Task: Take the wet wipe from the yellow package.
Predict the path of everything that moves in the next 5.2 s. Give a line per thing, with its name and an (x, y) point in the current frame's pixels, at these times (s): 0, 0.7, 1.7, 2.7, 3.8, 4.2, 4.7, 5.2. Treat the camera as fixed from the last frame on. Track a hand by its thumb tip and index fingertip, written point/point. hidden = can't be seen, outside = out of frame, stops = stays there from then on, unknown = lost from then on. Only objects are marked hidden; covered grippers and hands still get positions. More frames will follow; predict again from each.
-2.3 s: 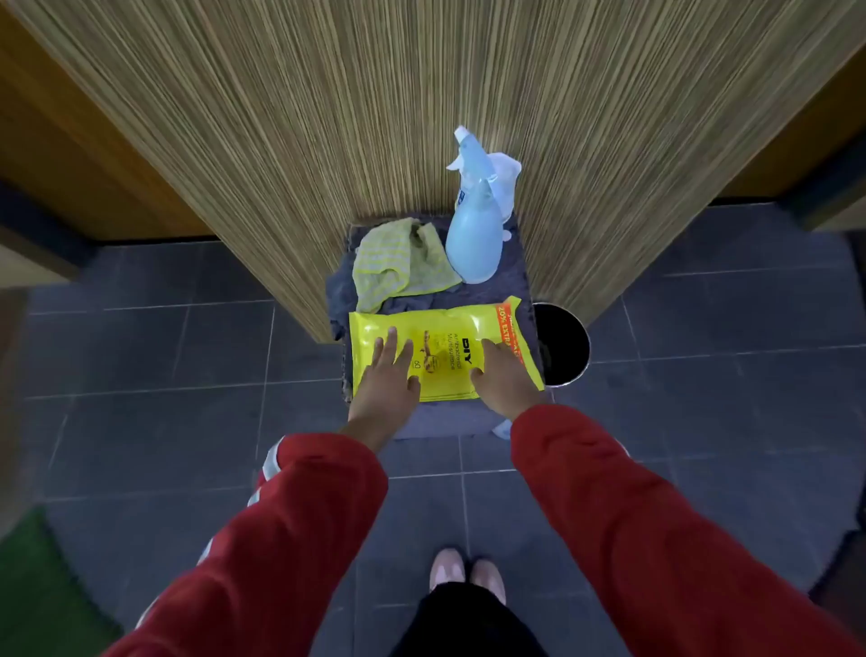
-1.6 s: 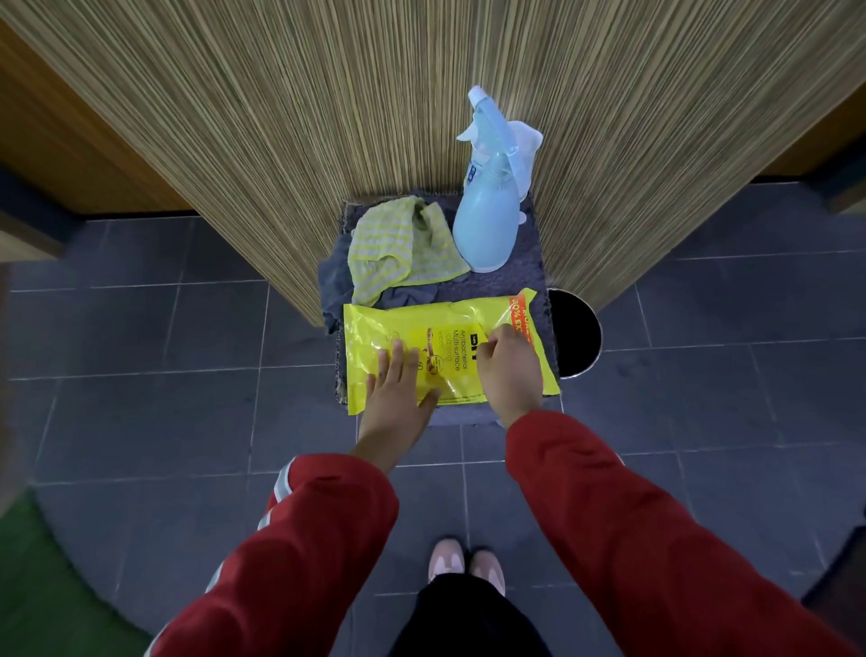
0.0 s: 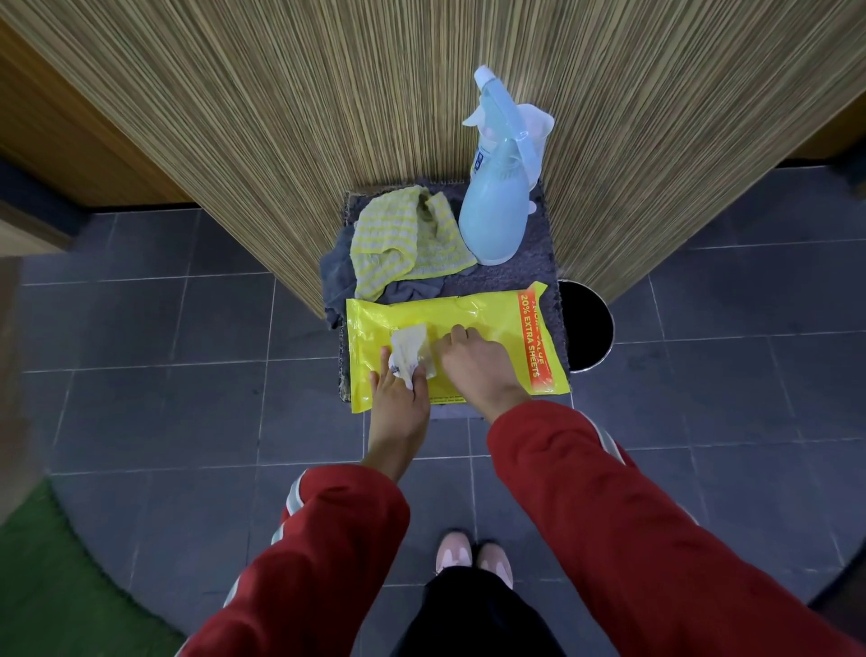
white wet wipe: hidden hidden (448, 326) (459, 291) (464, 391) stops
left hand: (416, 373)/(405, 360) (412, 376)/(416, 374) (439, 381)/(410, 338) (433, 374)/(422, 341) (434, 370)/(418, 335) (451, 378)/(439, 328) (455, 381)/(441, 330) (451, 374)/(435, 326)
right hand: (462, 407)/(460, 387) (464, 379)/(461, 358) (453, 307)/(454, 307) (489, 246)/(475, 257) (477, 363)/(478, 340) (477, 368)/(489, 343) (480, 365)/(495, 340) (482, 379)/(494, 360)

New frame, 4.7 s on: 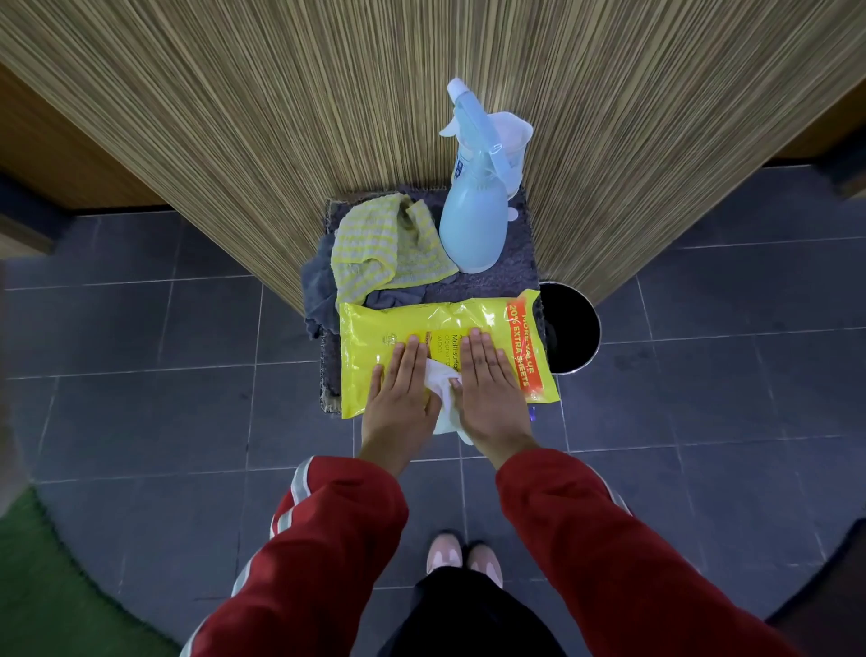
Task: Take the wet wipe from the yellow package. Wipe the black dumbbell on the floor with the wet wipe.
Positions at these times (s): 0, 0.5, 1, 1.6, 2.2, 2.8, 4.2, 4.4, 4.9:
white wet wipe: (445, 398) (448, 401) (491, 394) outside outside outside outside outside outside
left hand: (435, 391)/(422, 338) (432, 382)/(417, 334) (445, 369)/(436, 331) outside outside outside outside outside outside
right hand: (461, 373)/(478, 347) (463, 387)/(477, 367) (522, 414)/(516, 379) outside outside outside outside outside outside

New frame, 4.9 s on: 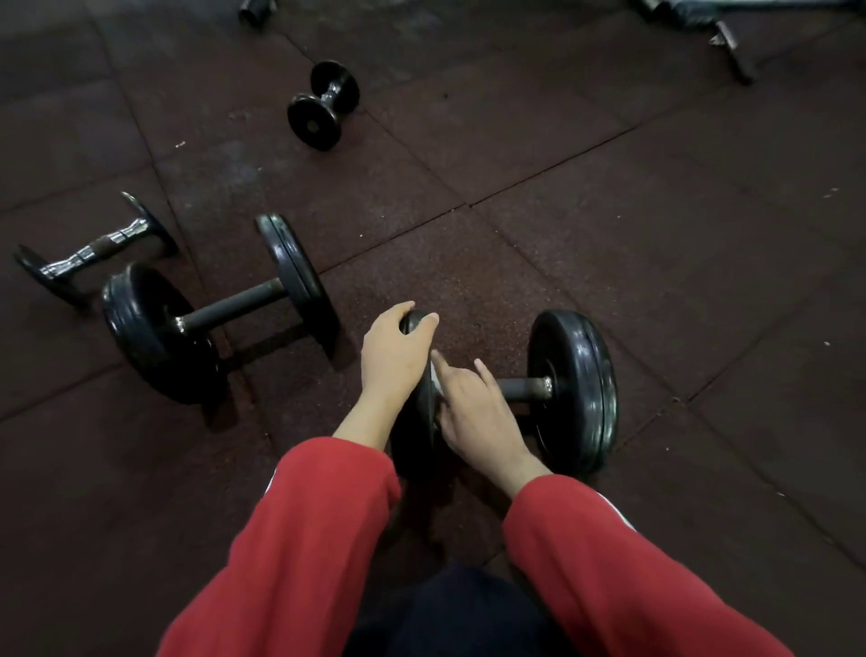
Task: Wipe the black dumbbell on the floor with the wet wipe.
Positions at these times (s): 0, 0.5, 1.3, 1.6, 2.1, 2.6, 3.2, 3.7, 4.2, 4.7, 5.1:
white wet wipe: (436, 377) (465, 376) (440, 349) (440, 374) (436, 380) (448, 378) (447, 383) (490, 384) (516, 379) (504, 381) (470, 387)
right hand: (442, 407)/(433, 372) (452, 444)/(444, 406) (467, 340)/(465, 299) (456, 414)/(442, 387) (444, 388)/(436, 372) (451, 420)/(438, 404) (461, 404)/(448, 379) (508, 423)/(500, 431) (529, 388)/(514, 369) (532, 402)/(525, 399) (486, 411)/(471, 403)

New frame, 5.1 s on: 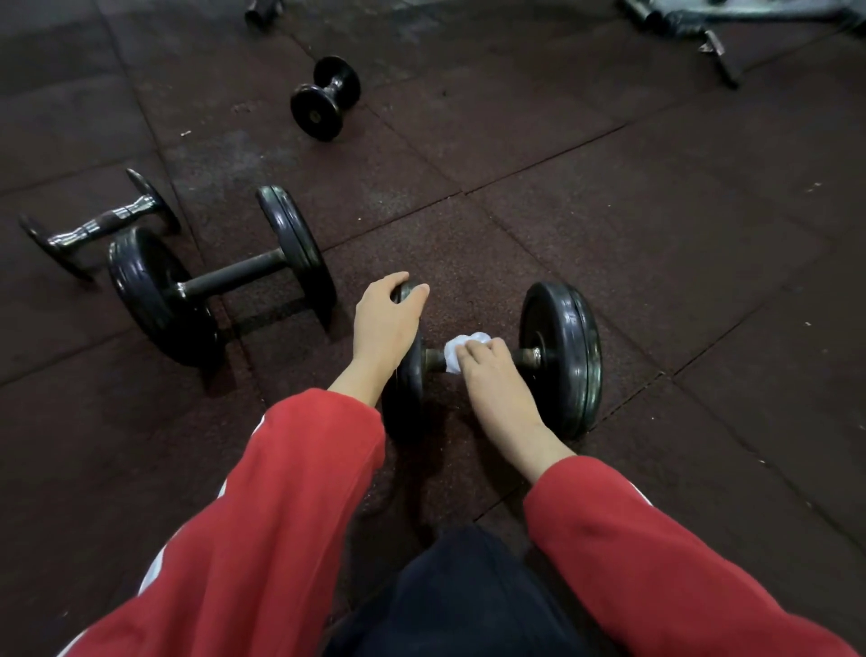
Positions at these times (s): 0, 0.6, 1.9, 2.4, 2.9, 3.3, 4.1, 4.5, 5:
white wet wipe: (461, 348) hidden (455, 352) (500, 345) (495, 347) (445, 351) (442, 353) (447, 359) (451, 352)
right hand: (477, 370)/(463, 364) (436, 335)/(430, 333) (479, 356)/(472, 356) (502, 356)/(510, 344) (499, 368)/(492, 379) (462, 372)/(455, 371) (449, 393)/(441, 377) (455, 394)/(442, 368) (466, 383)/(456, 365)

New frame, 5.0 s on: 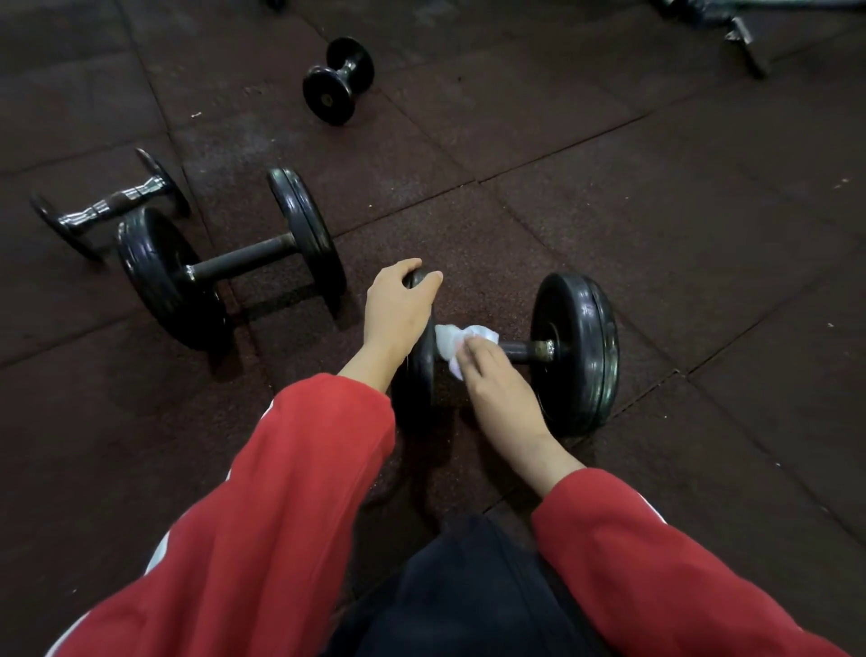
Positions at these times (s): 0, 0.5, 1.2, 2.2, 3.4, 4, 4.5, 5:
white wet wipe: (461, 343) (482, 335) (513, 336) hidden (450, 334) (478, 335) (500, 336) (481, 343)
large black dumbbell: (499, 351) (498, 351) (501, 349) (498, 386) (491, 341) stops
left hand: (437, 269)/(421, 255) (436, 268)/(420, 255) (450, 284)/(415, 264) (438, 394)/(409, 300) (424, 303)/(393, 267) (425, 308)/(392, 272) (426, 317)/(393, 278) (425, 315)/(393, 277)
right hand: (477, 374)/(466, 356) (496, 350)/(488, 339) (514, 358)/(512, 352) (512, 419)/(505, 412) (465, 349)/(456, 358) (440, 348)/(429, 322) (512, 384)/(498, 341) (488, 358)/(481, 339)

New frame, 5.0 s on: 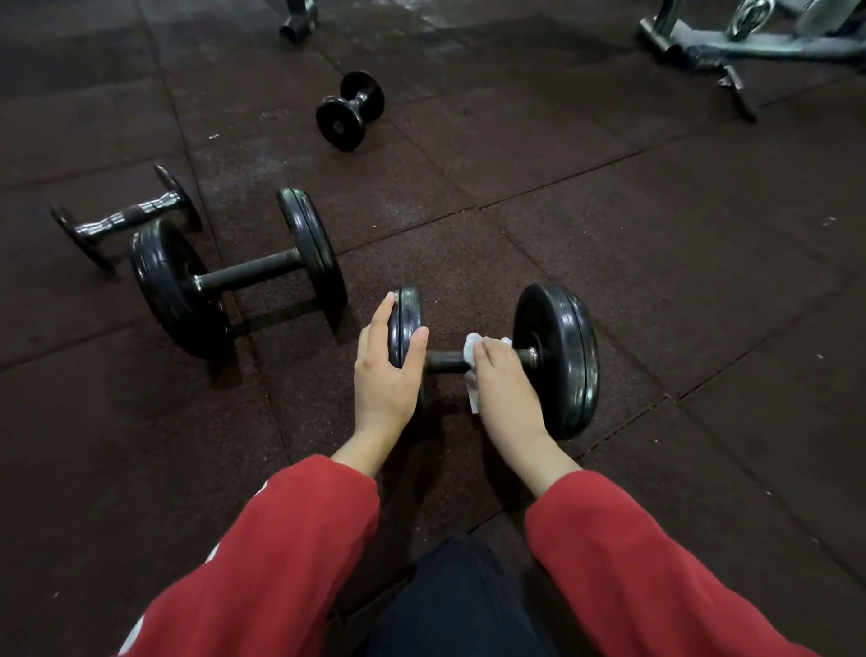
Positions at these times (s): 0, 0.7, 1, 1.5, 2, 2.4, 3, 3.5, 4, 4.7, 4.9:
white wet wipe: (475, 360) (504, 346) (506, 349) (431, 394) (434, 394) (479, 374) (483, 360) (507, 351) (503, 351) (437, 397) (433, 395)
right hand: (482, 375)/(475, 356) (506, 378)/(499, 385) (514, 400)/(515, 379) (435, 364)/(425, 344) (433, 372)/(427, 358) (484, 412)/(472, 373) (491, 369)/(489, 346) (515, 376)/(510, 372) (512, 362)/(500, 354) (430, 336)/(425, 342) (435, 353)/(423, 349)

